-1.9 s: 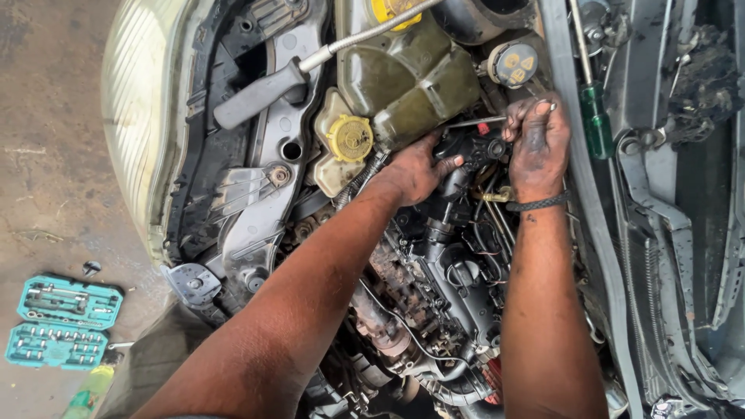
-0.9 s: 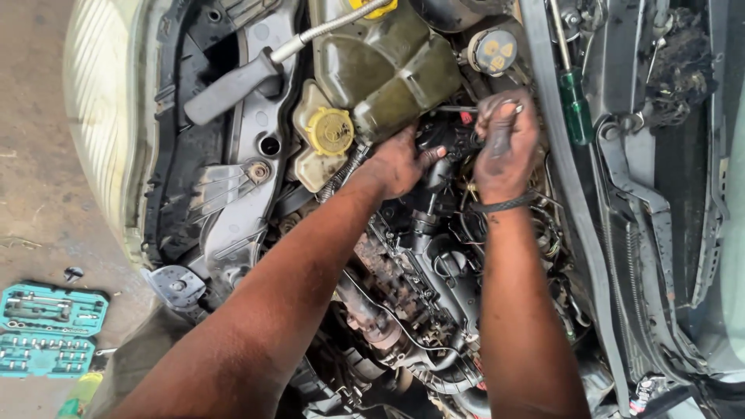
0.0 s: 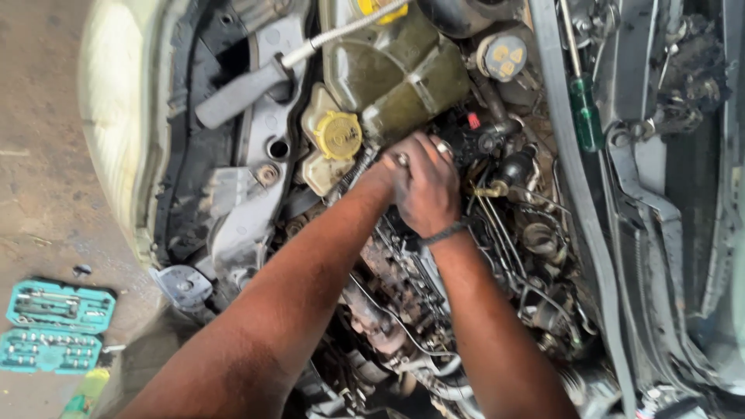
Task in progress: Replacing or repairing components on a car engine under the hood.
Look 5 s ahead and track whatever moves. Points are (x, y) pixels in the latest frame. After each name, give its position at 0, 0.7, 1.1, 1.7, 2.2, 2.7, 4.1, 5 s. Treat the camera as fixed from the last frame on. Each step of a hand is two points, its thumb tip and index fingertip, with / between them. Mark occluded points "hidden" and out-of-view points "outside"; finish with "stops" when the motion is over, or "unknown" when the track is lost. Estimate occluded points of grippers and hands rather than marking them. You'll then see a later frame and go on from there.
metal wrench: (405, 155) (477, 105) (415, 159) (460, 140) (416, 159) (461, 111) (486, 101) (477, 98)
left hand: (441, 153)/(421, 120) (448, 152)/(422, 114) (426, 177)/(439, 150) (431, 166)/(438, 141) (442, 163)/(433, 130) (449, 145)/(424, 108) (452, 150)/(426, 118) (451, 144)/(426, 110)
right hand: (386, 153)/(394, 152) (539, 75)/(512, 97) (397, 149)/(408, 152) (461, 128)/(457, 145) (422, 137)/(424, 149) (492, 97)/(474, 113) (520, 72)/(499, 98) (520, 68)/(493, 92)

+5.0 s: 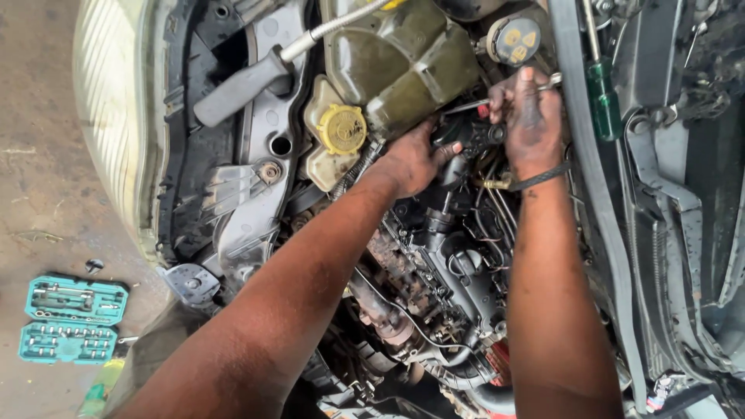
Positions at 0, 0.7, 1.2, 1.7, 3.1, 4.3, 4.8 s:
metal wrench: (489, 101) (451, 145) (487, 94) (451, 138) (420, 156) (475, 88) (474, 102)
left hand: (462, 148)/(436, 113) (444, 167)/(449, 137) (460, 148)/(429, 110) (457, 157)/(441, 127) (440, 178)/(452, 154) (452, 148)/(427, 119) (449, 151)/(426, 126)
right hand: (533, 69)/(506, 94) (443, 129)/(441, 132) (519, 55)/(503, 85) (444, 113)/(444, 123) (404, 137)/(415, 139) (493, 49)/(476, 75) (474, 83)/(462, 104)

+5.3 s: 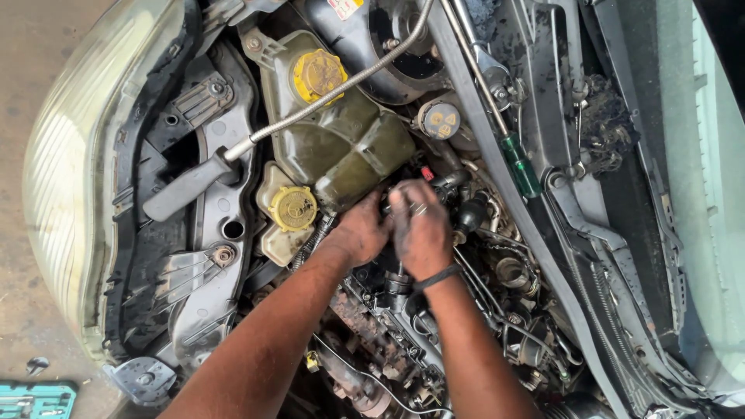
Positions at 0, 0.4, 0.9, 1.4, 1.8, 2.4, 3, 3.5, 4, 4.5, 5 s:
metal wrench: (405, 207) (425, 168) (377, 233) (375, 229) (411, 192) (399, 178) (399, 170) (409, 177) (393, 192) (404, 191) (422, 158)
left hand: (394, 217)/(378, 188) (404, 216)/(382, 186) (397, 231)/(402, 215) (380, 236)/(390, 219) (398, 219)/(375, 187) (392, 210)/(371, 181) (389, 202)/(370, 174) (396, 206)/(375, 176) (386, 213)/(374, 183) (394, 206)/(375, 173) (398, 200)/(374, 172)
right hand: (389, 193)/(394, 197) (428, 150)/(416, 165) (367, 213)/(376, 213) (367, 217)/(375, 212) (445, 242)/(456, 215) outside outside (508, 332)/(537, 286) (388, 186)/(392, 180) (404, 173)/(400, 180) (447, 145)/(433, 155)

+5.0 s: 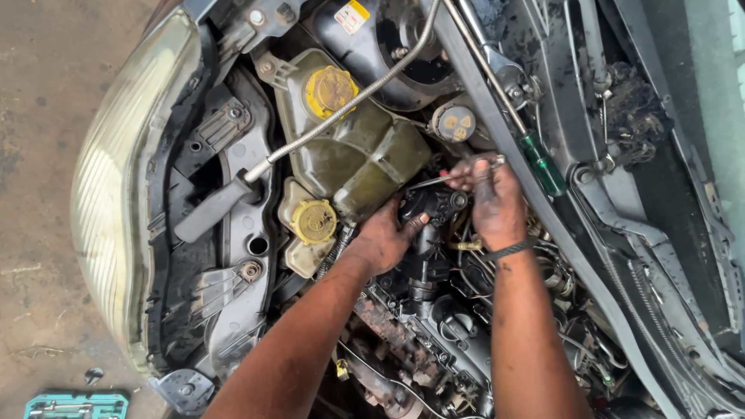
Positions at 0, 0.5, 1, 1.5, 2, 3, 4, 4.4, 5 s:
metal wrench: (451, 177) (446, 183) (442, 185) (442, 179) (449, 179) (436, 187) (420, 223) (447, 171) (445, 163)
left hand: (427, 219)/(402, 191) (426, 220)/(397, 191) (426, 222)/(401, 188) (426, 221)/(403, 190) (425, 222)/(394, 188) (421, 221)/(394, 187) (413, 234)/(405, 202) (427, 216)/(396, 188) (424, 211)/(396, 188)
right hand: (476, 163)/(461, 173) (470, 172)/(452, 182) (459, 177)/(449, 182) (461, 168)/(451, 176) (472, 166)/(461, 173) (448, 176)/(437, 192) (412, 213)/(408, 219) (468, 147)/(452, 167) (458, 139)/(447, 153)

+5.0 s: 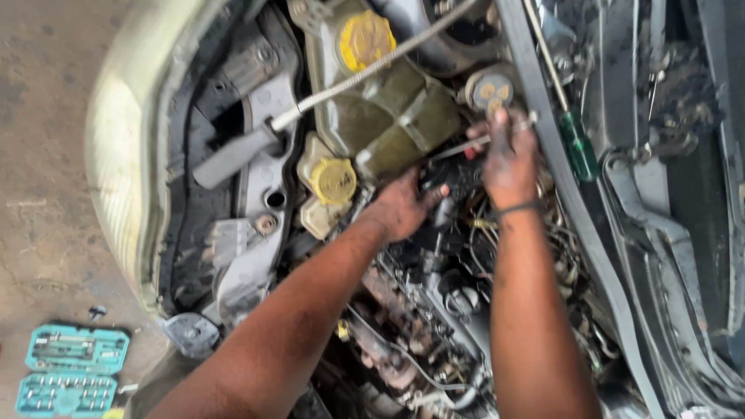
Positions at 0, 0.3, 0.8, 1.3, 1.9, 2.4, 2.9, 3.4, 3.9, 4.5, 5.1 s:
metal wrench: (477, 141) (466, 165) (438, 185) (413, 206) (461, 251) (492, 281) (486, 275) (480, 268) (477, 262) stops
left hand: (447, 190)/(418, 162) (447, 195)/(420, 166) (434, 196)/(423, 172) (435, 202)/(441, 197) (426, 182)/(418, 165) (401, 222)/(408, 184) (311, 230)/(321, 191) (365, 207)/(357, 197) (359, 216)/(352, 203) (273, 191)/(262, 150) (267, 193)/(264, 151)
right hand: (496, 114)/(481, 130) (474, 143)/(465, 154) (434, 173)/(435, 175) (399, 196)/(414, 196) (528, 409)/(505, 388) (483, 274)/(486, 273) (482, 272)/(482, 268) (475, 270)/(478, 264) (467, 263)/(472, 262) (466, 266)/(471, 267) (467, 265)/(474, 260)

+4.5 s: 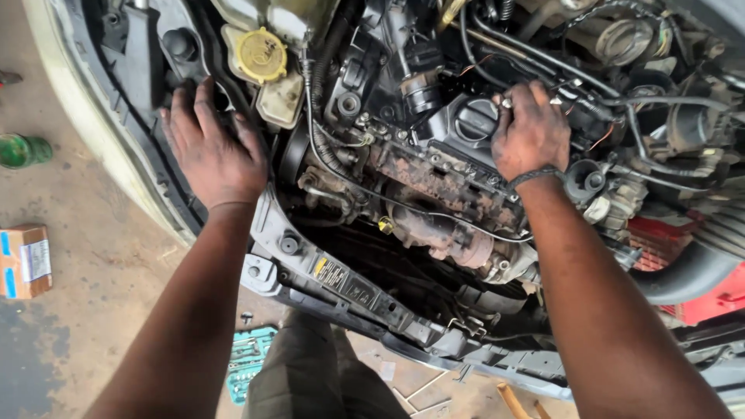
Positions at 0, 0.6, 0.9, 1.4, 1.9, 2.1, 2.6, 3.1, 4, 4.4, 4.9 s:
metal wrench: (514, 94) (519, 93) (519, 91) (524, 94) (532, 90) (536, 90) (535, 87) (539, 89) (552, 82) (552, 88) (559, 91)
left hand: (238, 116)/(204, 81) (234, 121)/(206, 80) (233, 118)/(205, 78) (234, 114)/(205, 75) (234, 112)/(207, 74) (236, 109)/(208, 72) (236, 105)/(208, 65) (237, 101)/(209, 63) (357, 92)/(367, 56) (498, 12)/(502, 4) (502, 5)/outside
right hand: (502, 107)/(509, 105) (507, 108)/(512, 97) (507, 107)/(512, 97) (504, 107)/(512, 96) (504, 113)/(511, 98) (502, 108)/(511, 97) (500, 108)/(510, 93) (500, 105)/(511, 90) (514, 95)/(528, 87) (514, 97)/(522, 96) (519, 99)/(528, 97)

